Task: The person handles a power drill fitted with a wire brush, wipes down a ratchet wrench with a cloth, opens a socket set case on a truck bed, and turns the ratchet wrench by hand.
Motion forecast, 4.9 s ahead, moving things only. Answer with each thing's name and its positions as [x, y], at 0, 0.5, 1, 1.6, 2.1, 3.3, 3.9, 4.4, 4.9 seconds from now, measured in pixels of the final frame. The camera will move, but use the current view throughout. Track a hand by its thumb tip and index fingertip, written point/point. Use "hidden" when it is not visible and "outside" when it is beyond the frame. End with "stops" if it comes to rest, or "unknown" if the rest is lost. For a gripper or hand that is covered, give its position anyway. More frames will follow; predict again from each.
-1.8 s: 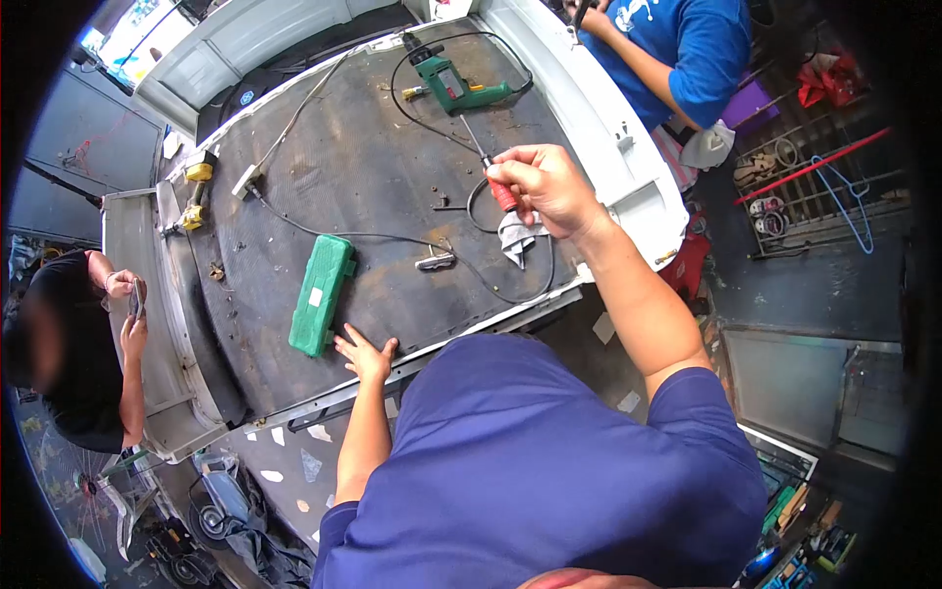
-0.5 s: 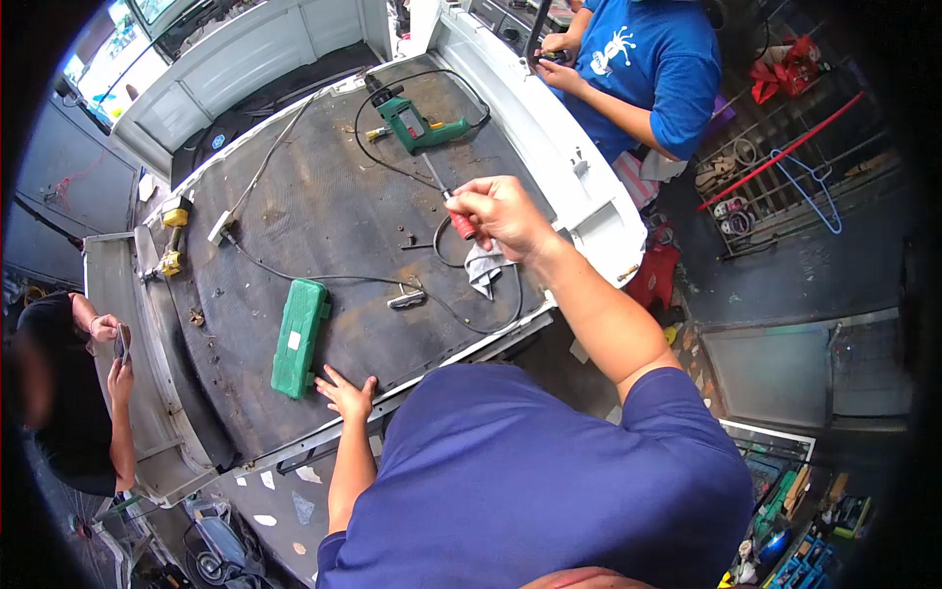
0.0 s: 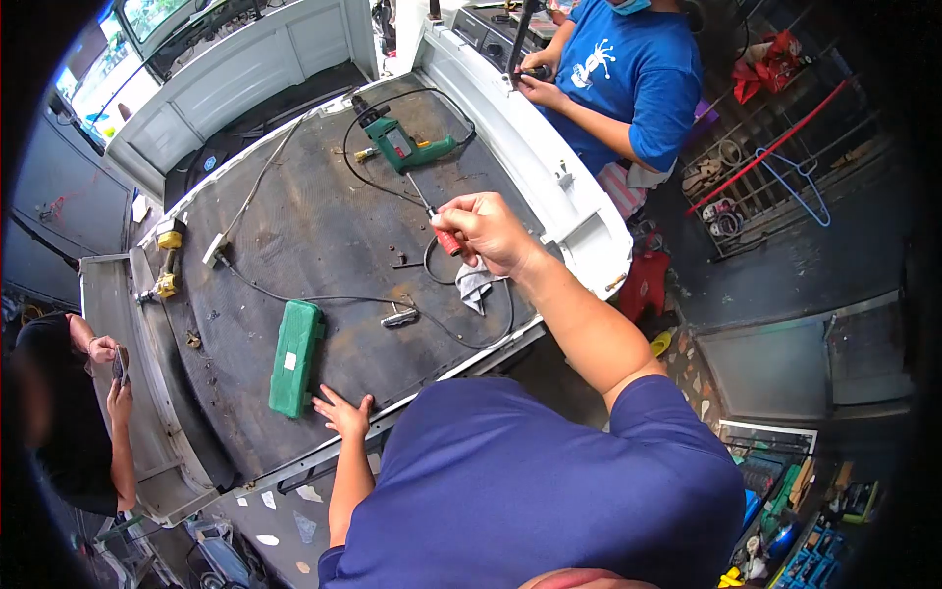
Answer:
red-handled screwdriver: [439, 228] [442, 222] [447, 217] [431, 232] [424, 287] stops
folding metal hex key set: [399, 318] [399, 318] [399, 318] [399, 318] [399, 318] [412, 307] [607, 422] [767, 511] [777, 546]
left hand: [371, 400]/[319, 386] [371, 401]/[319, 386] [370, 401]/[319, 386] [371, 400]/[318, 385] [375, 415]/[327, 398] [403, 334]/[403, 311] [554, 403]/[563, 392] [733, 465]/[727, 478] [748, 515]/[736, 528]
right hand: [436, 215]/[439, 224] [437, 212]/[439, 224] [441, 206]/[444, 217] [425, 228]/[431, 243] [445, 281]/[449, 274] [585, 216]/[588, 200] [588, 441]/[598, 426] [718, 501]/[731, 496] [740, 531]/[748, 532]

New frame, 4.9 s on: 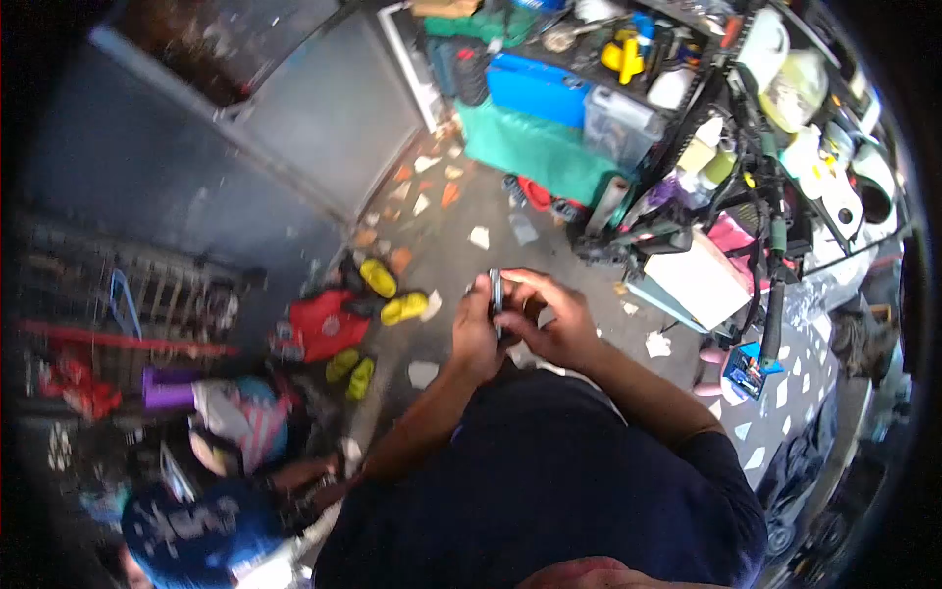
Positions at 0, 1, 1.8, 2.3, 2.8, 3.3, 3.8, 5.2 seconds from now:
folding metal hex key set: [496, 294] outside hidden hidden hidden hidden hidden hidden
left hand: [473, 274]/[507, 287] outside [627, 234]/[636, 232] [596, 345]/[600, 343] [623, 456]/[624, 453] [654, 506]/[656, 499] [589, 576]/[595, 575] outside
right hand: [504, 318]/[503, 283] [574, 158]/[584, 162] [591, 339]/[590, 342] outside outside outside outside [375, 585]/[376, 580]

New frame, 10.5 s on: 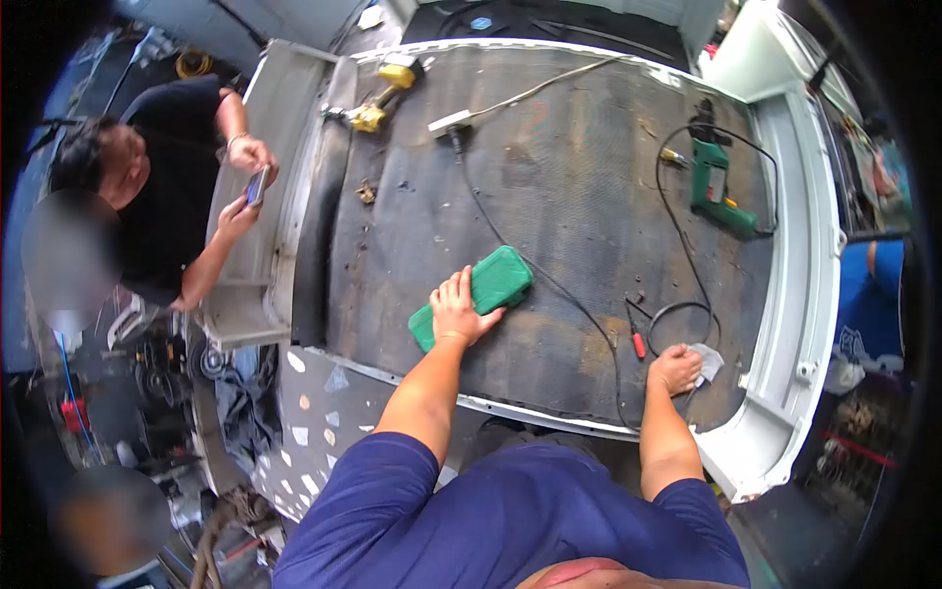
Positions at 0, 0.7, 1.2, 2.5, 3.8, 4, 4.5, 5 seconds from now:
green socket set case: [473, 297] [473, 297] [473, 297] [455, 305] [460, 296] stops
left hand: [500, 310]/[466, 266] [502, 311]/[469, 266] [503, 309]/[470, 265] [462, 367]/[438, 311] [441, 371]/[441, 347] [439, 371]/[442, 355] [428, 394]/[429, 358] [463, 368]/[468, 336]
right hand: [683, 345]/[687, 355] [683, 346]/[687, 356] [684, 344]/[687, 354] [577, 469]/[585, 469] [781, 451]/[796, 463] [780, 452]/[794, 462] [779, 450]/[795, 457] [777, 463]/[790, 470]

